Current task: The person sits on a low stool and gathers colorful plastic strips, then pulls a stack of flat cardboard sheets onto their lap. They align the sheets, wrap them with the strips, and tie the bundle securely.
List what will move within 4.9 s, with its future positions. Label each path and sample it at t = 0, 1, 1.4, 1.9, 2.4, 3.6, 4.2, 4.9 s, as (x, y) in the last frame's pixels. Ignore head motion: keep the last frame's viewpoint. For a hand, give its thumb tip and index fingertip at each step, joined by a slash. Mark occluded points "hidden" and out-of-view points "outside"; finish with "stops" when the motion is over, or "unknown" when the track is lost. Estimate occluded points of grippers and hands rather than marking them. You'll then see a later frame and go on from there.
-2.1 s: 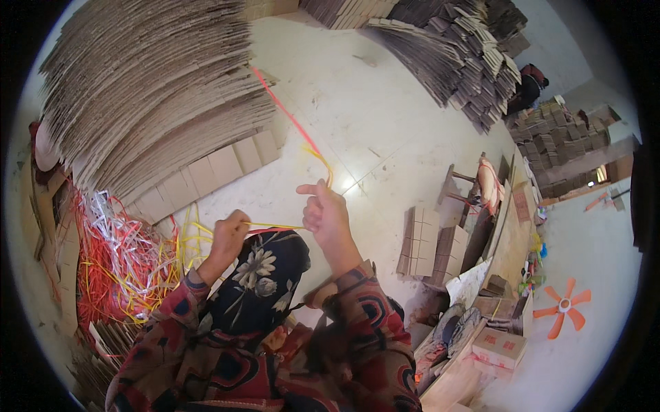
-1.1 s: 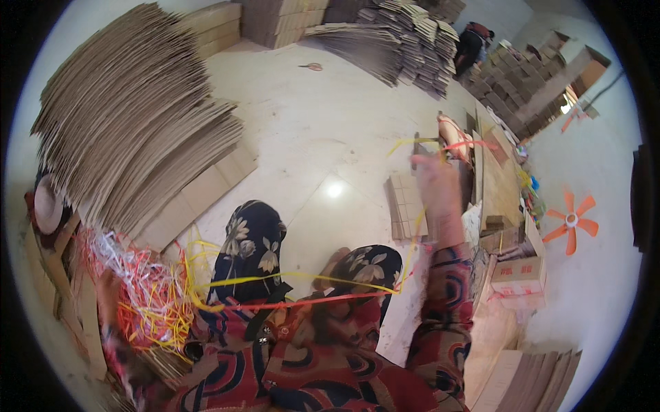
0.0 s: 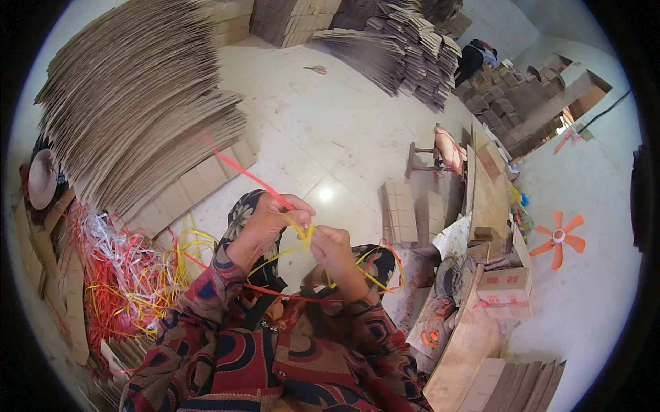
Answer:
red plastic strip: (309, 300) (316, 233) (316, 294) (350, 288) (292, 283) (306, 285) (338, 286) (315, 287)
yellow plastic strip: (289, 251) (318, 259) (304, 270) (350, 255) (287, 281) (298, 232) (291, 258) (299, 233)
left hand: (305, 213)/(310, 209) (200, 158)/(218, 171) (313, 215)/(316, 224) (291, 198)/(302, 211) (291, 193)/(298, 194) (256, 177)/(264, 189) (258, 180)/(263, 196) (295, 205)/(302, 215)
right hand: (314, 228)/(303, 235) (365, 229)/(356, 233) (311, 236)/(312, 233) (300, 243)/(292, 252) (302, 247)/(295, 251) (309, 257)/(306, 264) (457, 232)/(457, 224) (297, 238)/(295, 217)

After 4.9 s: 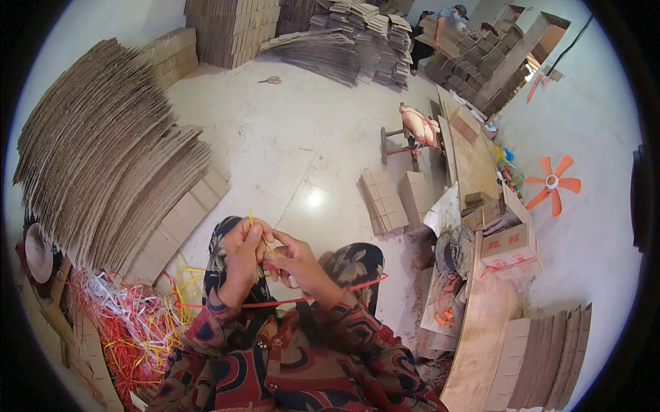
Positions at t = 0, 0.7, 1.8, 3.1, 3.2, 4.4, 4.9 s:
red plastic strip: (299, 300) (286, 301) (298, 299) (316, 145) (324, 150) (287, 245) (287, 256)
yellow plastic strip: (270, 250) (293, 249) (250, 238) (400, 121) (403, 130) (294, 212) (290, 210)
left hand: (258, 225)/(268, 233) (257, 235)/(267, 239) (265, 232)/(274, 235) (110, 115)/(117, 112) (125, 117)/(132, 113) (217, 183)/(219, 186) (227, 211)/(214, 209)
right hand: (269, 257)/(265, 235) (291, 228)/(286, 234) (276, 258)/(277, 256) (515, 169)/(514, 166) (521, 180)/(522, 175) (375, 251)/(381, 265) (369, 258)/(377, 244)

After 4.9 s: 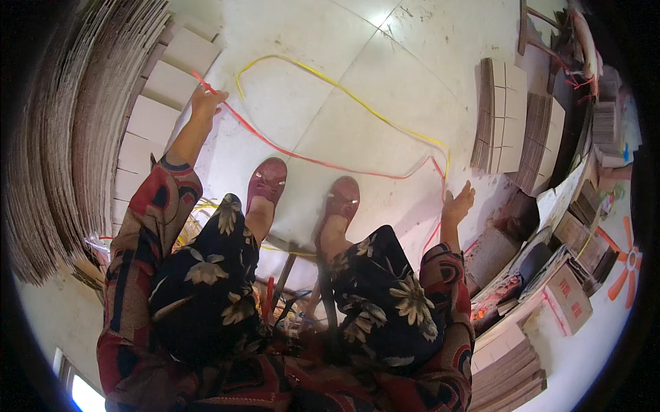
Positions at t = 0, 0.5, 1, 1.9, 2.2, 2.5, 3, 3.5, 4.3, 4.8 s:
red plastic strip: (330, 165) (330, 163) (302, 185) stops
left hand: (227, 90)/(209, 83) (257, 138)/(261, 121) (301, 351)/(335, 355) (140, 344)/(134, 343) (175, 342)/(142, 333) (140, 308)/(120, 288) (123, 294)/(103, 275) unknown
right hand: (449, 193)/(469, 182) (411, 179)/(409, 170) (319, 368)/(337, 334) (292, 311)/(289, 289) (337, 276)/(334, 255) (379, 287)/(395, 268) (374, 228)/(391, 208) (238, 221)/(232, 192) (113, 182)/(110, 167) (118, 179)/(116, 162)

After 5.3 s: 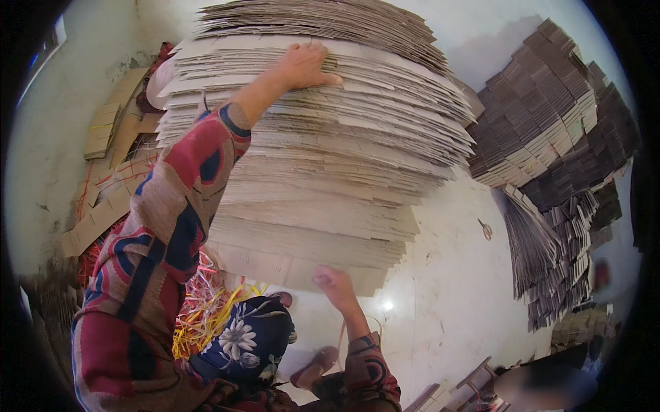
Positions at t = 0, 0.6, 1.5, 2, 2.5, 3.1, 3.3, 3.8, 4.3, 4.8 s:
stack of flat cardboard sheets: (320, 103) (312, 104) (320, 113) (323, 103) (317, 105) (315, 116) (316, 115) (295, 105) stops
left hand: (339, 82)/(321, 52) (340, 87)/(319, 56) (338, 91)/(320, 62) (332, 85)/(320, 55) (326, 85)/(319, 54) (328, 88)/(316, 56) (326, 87)/(316, 55) (252, 171)/(251, 155) (263, 154)/(267, 130) (263, 135)/(273, 119)
right hand: (313, 278)/(315, 269) (358, 165)/(367, 148) (327, 177)/(363, 149) (316, 133)/(356, 107) (329, 165)/(365, 158) (353, 179)/(338, 177) (352, 176)/(337, 175) (350, 175)/(334, 176) (345, 173)/(331, 175) (327, 170)/(314, 170)

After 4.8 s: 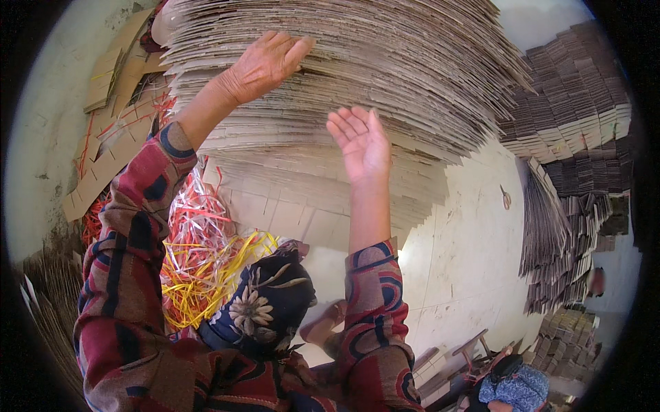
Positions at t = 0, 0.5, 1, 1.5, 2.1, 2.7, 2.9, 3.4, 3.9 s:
stack of flat cardboard sheets: (345, 31) (345, 31) (345, 33) (364, 31) (376, 40) (410, 53) (443, 67) (553, 330) (494, 404)
left hand: (295, 60)/(312, 40) (295, 59)/(316, 30) (297, 54)/(318, 23) outside (375, 30)/outside (355, 43)/(456, 2) (321, 32)/outside unknown
right hand: (375, 110)/(357, 109) (370, 98)/(345, 91) (373, 58)/(333, 65) (394, 61)/(370, 56) (399, 84)/(370, 72) (405, 91)/(367, 67) (425, 92)/(392, 47) (527, 290)/(532, 242) (457, 381)/(471, 365)

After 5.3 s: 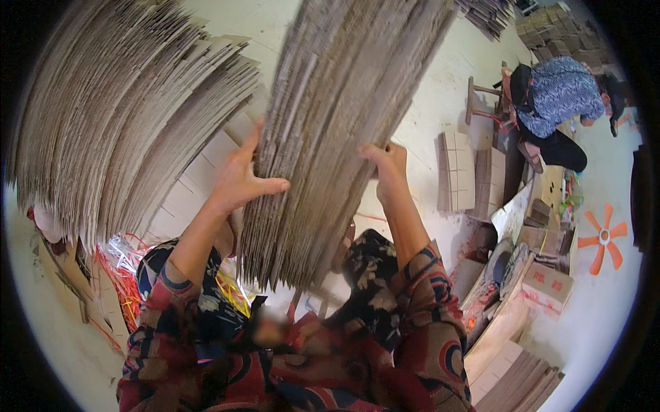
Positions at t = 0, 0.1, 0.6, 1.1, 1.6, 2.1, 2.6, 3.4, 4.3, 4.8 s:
stack of flat cardboard sheets: (330, 139) (334, 151) (348, 178) (338, 179) (342, 179) (341, 174) stops
left hand: (288, 185)/(264, 119) (299, 179)/(286, 120) (326, 181)/(330, 147) (319, 171)/(313, 148) (314, 174)/(310, 156) (304, 162)/(303, 155) (311, 157)/(316, 142) (307, 157)/(308, 131) (319, 161)/(317, 134) (312, 161)/(308, 132)
right hand: (365, 151)/(365, 145) (368, 159)/(368, 155) (381, 178)/(380, 180) (366, 185)/(362, 187) (358, 168)/(379, 146) (326, 171)/(329, 145) (326, 169)/(328, 144) (325, 169)/(329, 145) (330, 164)/(333, 142) (331, 164)/(335, 144)

